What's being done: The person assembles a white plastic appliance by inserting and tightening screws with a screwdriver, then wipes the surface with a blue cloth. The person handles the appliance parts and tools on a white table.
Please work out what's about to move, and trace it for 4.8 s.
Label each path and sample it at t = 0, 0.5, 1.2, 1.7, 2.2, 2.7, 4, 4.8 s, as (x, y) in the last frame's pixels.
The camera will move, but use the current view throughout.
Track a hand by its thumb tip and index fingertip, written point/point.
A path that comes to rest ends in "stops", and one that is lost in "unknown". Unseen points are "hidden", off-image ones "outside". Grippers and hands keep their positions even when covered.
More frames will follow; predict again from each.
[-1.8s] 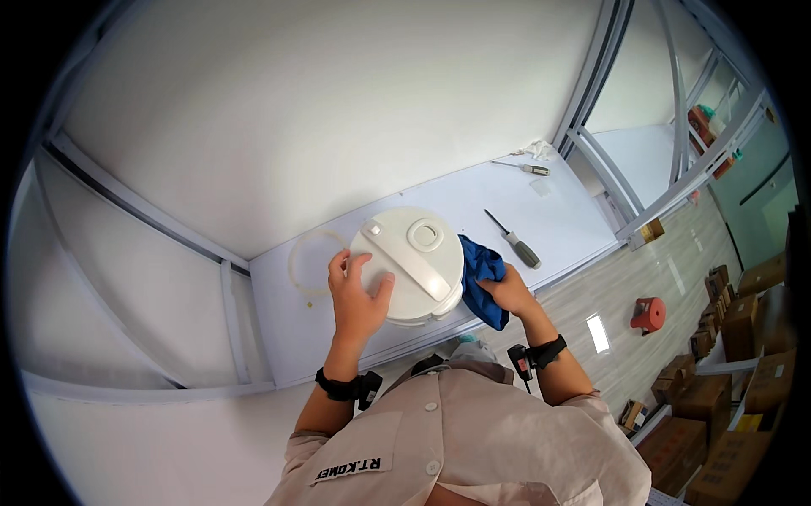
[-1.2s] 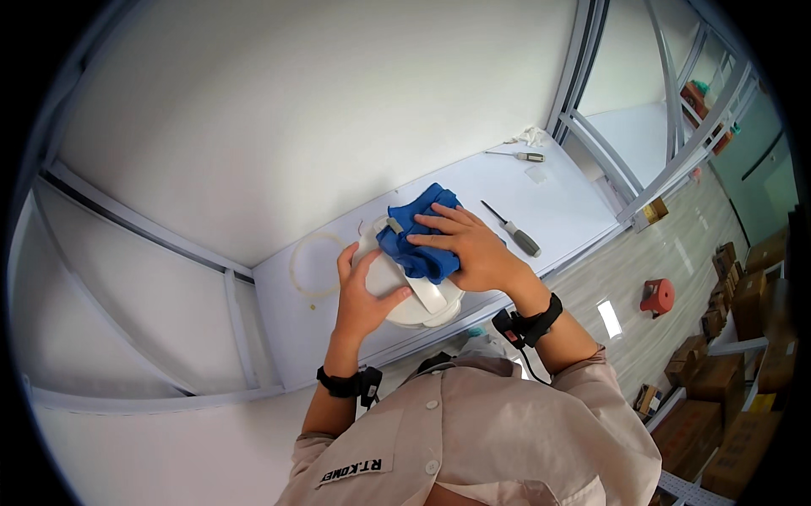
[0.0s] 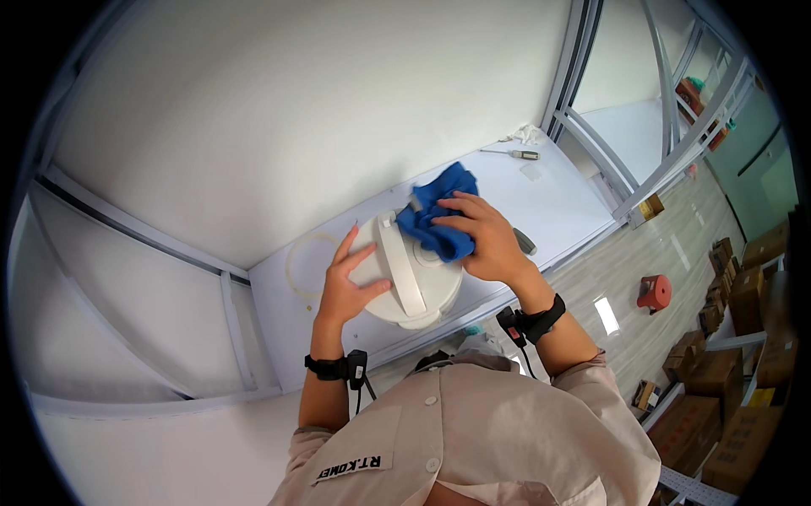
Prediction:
blue cloth: (437, 213) (417, 207) (431, 219) (456, 227) (465, 245) (470, 248) (460, 234) (448, 209)
left hand: (387, 285)/(375, 245) (392, 280)/(378, 248) (409, 299)/(385, 253) (417, 289)/(382, 245) (406, 289)/(378, 243) (399, 285)/(380, 241) stops
right hand: (456, 247)/(439, 224) (430, 231)/(423, 213) (440, 247)/(439, 221) (455, 235)/(455, 220) (461, 239)/(456, 238) (470, 240)/(469, 236) (457, 242)/(452, 233) (451, 221)/(445, 214)

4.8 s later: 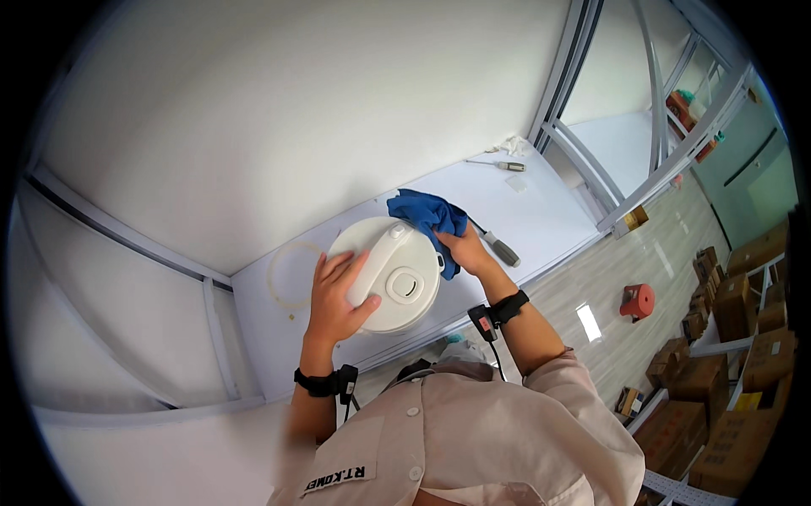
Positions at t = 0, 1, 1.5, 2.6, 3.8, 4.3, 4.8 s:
blue cloth: (431, 220) (439, 231) (455, 265) (503, 260) (562, 212) (575, 203) (567, 215)
white rice cooker body: hidden hidden (388, 330) (401, 303) stops
left hand: (376, 300)/(365, 253) (370, 292)/(356, 267) (368, 290)/(355, 268) (473, 270)/(472, 233) (543, 238)/(553, 223) (549, 236)/(554, 227) (453, 284)/(448, 271)
right hand: (433, 232)/(428, 224) (442, 245)/(439, 232) (452, 269)/(450, 263) (526, 277)/(511, 247) (555, 249)/(549, 221) (554, 242)/(545, 206) (510, 268)/(499, 247)

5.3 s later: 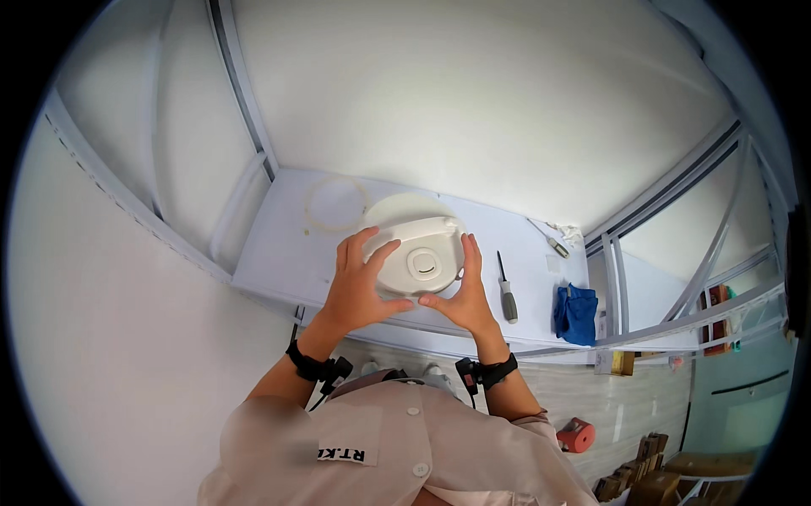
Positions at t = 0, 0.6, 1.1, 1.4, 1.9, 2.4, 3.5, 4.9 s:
white rice cooker lid: (413, 250) (413, 243) (415, 229) (421, 234) (467, 253) (479, 236) (388, 220) (469, 290)
white rice cooker body: (411, 293) (411, 293) (411, 293) (411, 293) (402, 267) (394, 256) (351, 277) (373, 241)
left hand: (404, 303)/(395, 242) (402, 301)/(367, 226) (404, 294)/(366, 217) (387, 291)/(369, 214) (400, 294)/(386, 210) (379, 259)/(366, 228) (334, 250)/(314, 223) (477, 315)/(480, 293)
right hand: (416, 303)/(464, 236) (416, 302)/(461, 237) (423, 296)/(468, 225) (447, 283)/(507, 212) (505, 254)/(521, 237) (488, 259)/(491, 253) (416, 236)/(412, 233) (486, 302)/(482, 310)

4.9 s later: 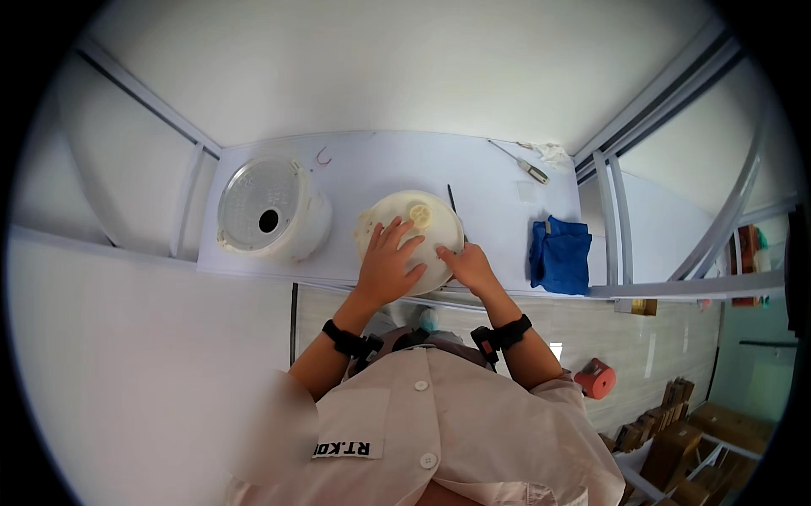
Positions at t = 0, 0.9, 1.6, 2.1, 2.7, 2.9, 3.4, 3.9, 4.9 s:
large gray-handled screwdriver: (455, 213) (455, 213) (454, 226) (464, 199) (451, 208) stops
left hand: (421, 267)/(422, 240) (436, 257)/(438, 242) stops
right hand: (437, 248)/(439, 256) (452, 252)/(460, 258) (458, 253)/(462, 224) (487, 228)/(498, 209) (471, 231)/(488, 200) (468, 231)/(485, 201) (467, 230)/(483, 199) (464, 232)/(479, 201) (461, 231)/(477, 201)

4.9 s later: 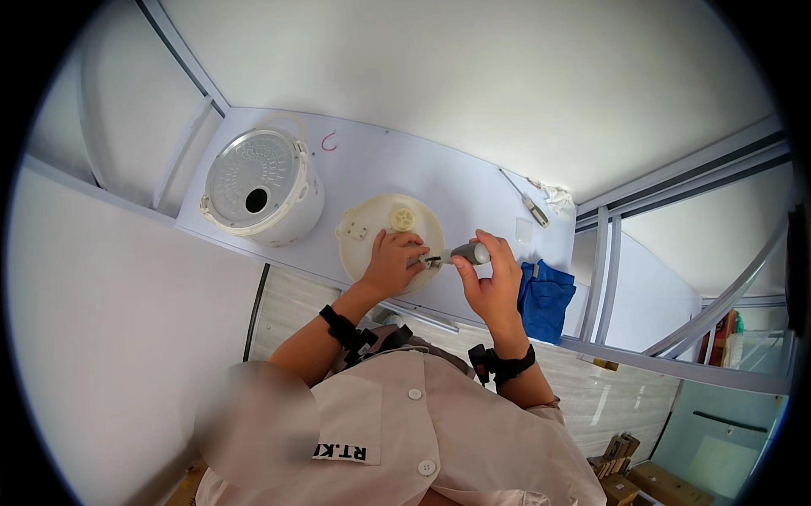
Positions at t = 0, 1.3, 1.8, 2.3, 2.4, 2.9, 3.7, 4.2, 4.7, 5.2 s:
large gray-handled screwdriver: (460, 254) (459, 254) (456, 259) (453, 262) (452, 265) (448, 281) (454, 245) stops
right hand: (451, 257)/(475, 232) (449, 258)/(471, 234) (453, 265)/(465, 237) (451, 271)/(460, 244) (449, 275)/(457, 249) (444, 293)/(447, 269) (448, 244)/(465, 217) (442, 252)/(449, 217) (442, 256)/(449, 225) (443, 255)/(451, 225)

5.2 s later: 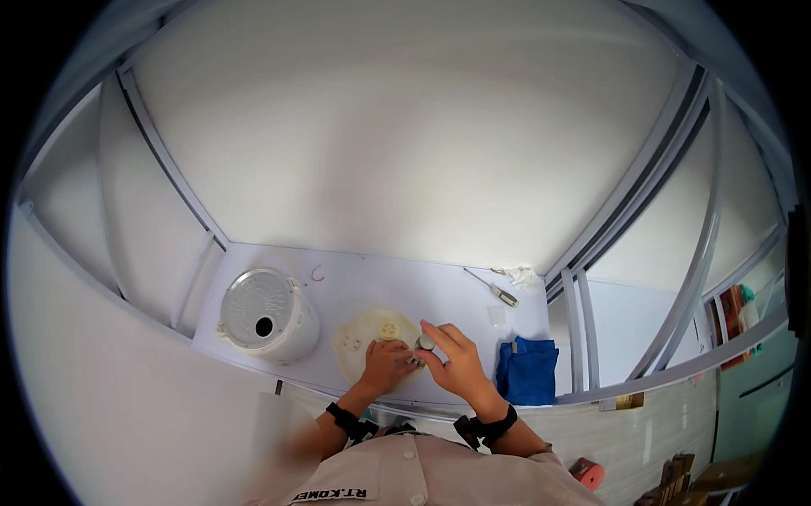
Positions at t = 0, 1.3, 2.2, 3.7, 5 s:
right hand: (420, 353)/(420, 327) (427, 345)/(424, 328) (423, 345)/(422, 320) (425, 347)/(423, 318) (426, 348)/(426, 310)

